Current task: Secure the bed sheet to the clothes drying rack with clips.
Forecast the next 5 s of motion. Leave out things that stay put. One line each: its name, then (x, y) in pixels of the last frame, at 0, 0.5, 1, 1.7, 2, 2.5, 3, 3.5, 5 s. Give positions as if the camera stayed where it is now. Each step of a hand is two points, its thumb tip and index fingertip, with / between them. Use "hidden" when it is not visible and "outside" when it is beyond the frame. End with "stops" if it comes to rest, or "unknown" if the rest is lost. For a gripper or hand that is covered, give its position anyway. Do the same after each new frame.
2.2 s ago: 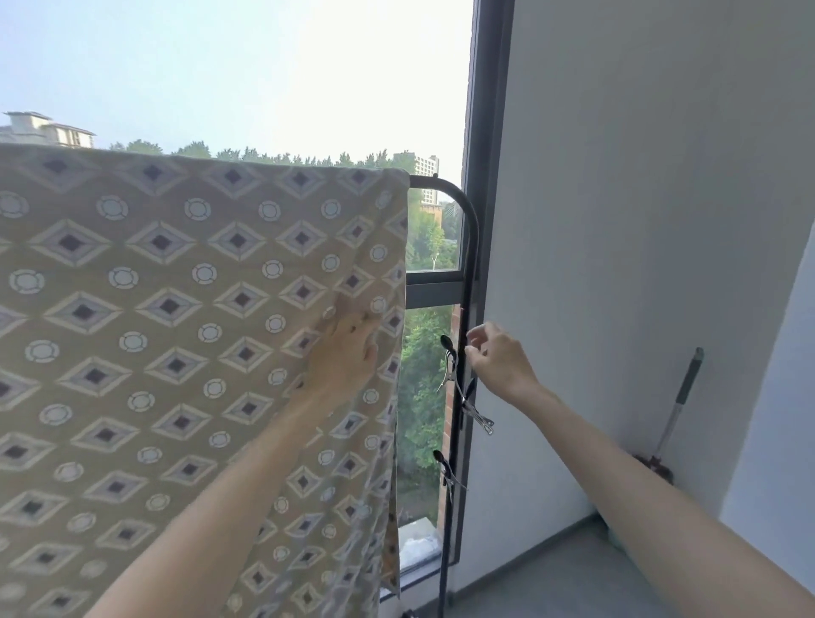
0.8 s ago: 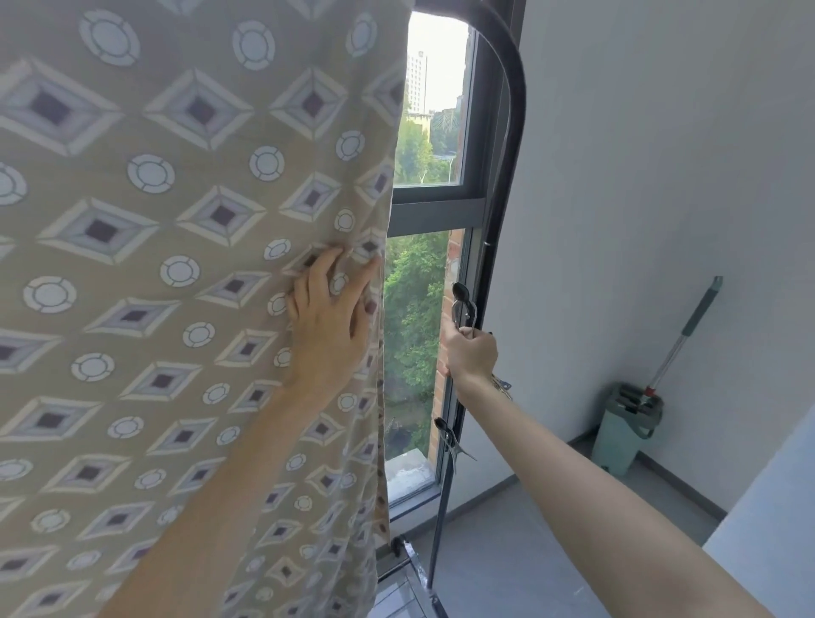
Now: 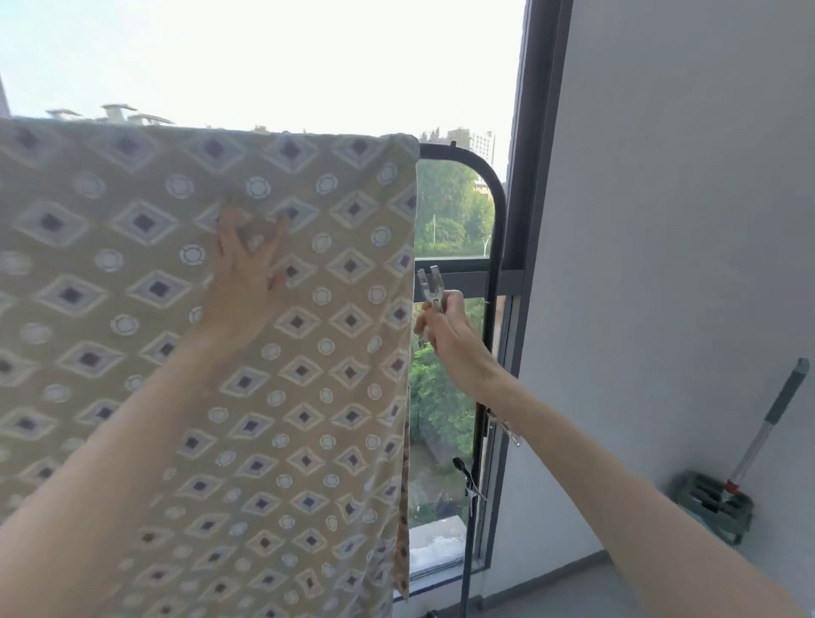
metal clothes clip: (433, 291) (292, 172) (232, 154) (233, 131) (239, 102) (246, 136) (250, 115) stops
left hand: (275, 270)/(287, 212) (237, 150)/(236, 106) (223, 168)/(238, 155) (225, 152)/(230, 129) (184, 146)/(170, 92) (173, 158)/(161, 97) (324, 273)/(336, 217) (413, 314)/(409, 264) (397, 314)/(394, 269)
right hand: (426, 308)/(423, 316) (290, 173)/(324, 184) (256, 123)/(269, 149) (213, 89)/(246, 100) (229, 56)/(250, 62) (226, 97)/(245, 97) (370, 190)/(380, 165) (519, 370)/(525, 357) (514, 442)/(523, 435)

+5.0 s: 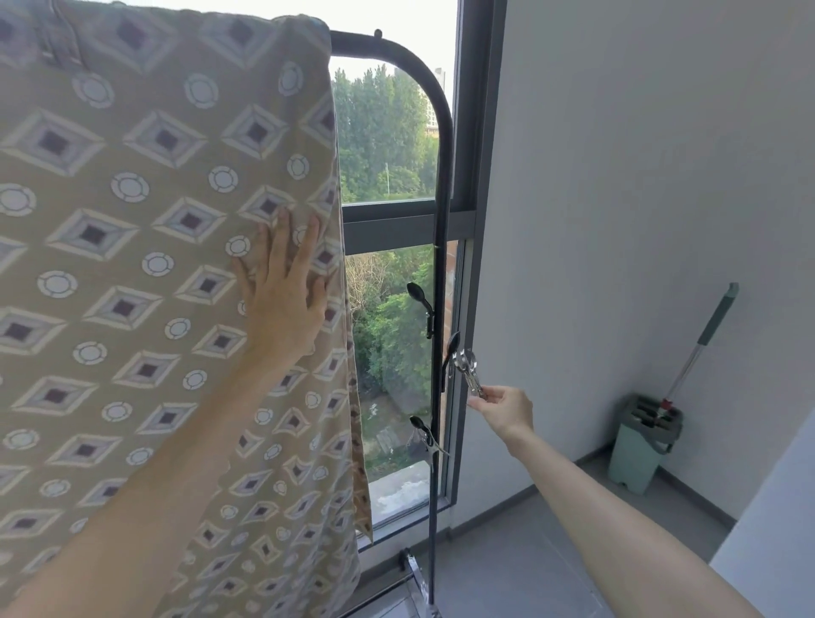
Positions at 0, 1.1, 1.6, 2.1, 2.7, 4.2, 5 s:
metal clothes clip: (469, 373) outside outside outside outside outside outside
left hand: (322, 272)/(311, 216) outside outside outside unknown
right hand: (468, 399)/(478, 391) outside outside outside unknown

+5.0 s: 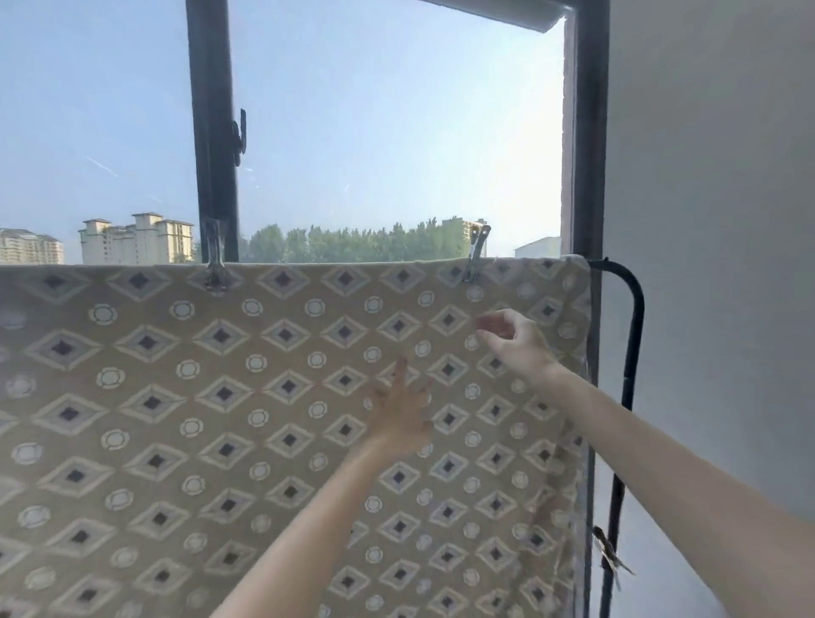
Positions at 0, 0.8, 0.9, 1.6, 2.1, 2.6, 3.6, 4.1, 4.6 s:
metal clothes clip: (611, 561) (611, 561) (611, 561) (612, 562) (602, 553) (607, 548) (597, 465) (547, 425) (397, 389)
left hand: (426, 419)/(431, 372) (544, 414)/(540, 368) (545, 413)/(539, 371) (540, 439)/(526, 409) (535, 453)/(526, 419) (530, 449)/(521, 414) (520, 441)/(518, 414) unknown
right hand: (476, 329)/(474, 320) (672, 445)/(671, 443) (661, 463)/(660, 461) (607, 580)/(622, 580) (601, 562)/(614, 572) (608, 561)/(633, 576) (596, 483)/(606, 480) (548, 432)/(552, 428) (407, 405)/(403, 364)

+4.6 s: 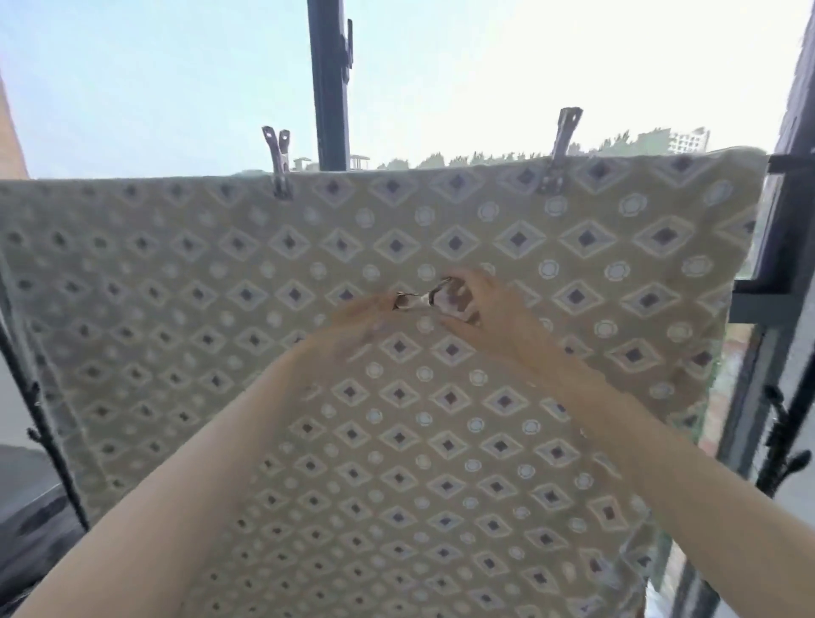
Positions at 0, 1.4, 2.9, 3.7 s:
metal clothes clip: (425, 299) outside outside outside
left hand: (398, 296)/(400, 301) (11, 247)/(5, 201) outside outside
right hand: (434, 316)/(440, 277) outside outside/(5, 148) (11, 250)/(26, 202)

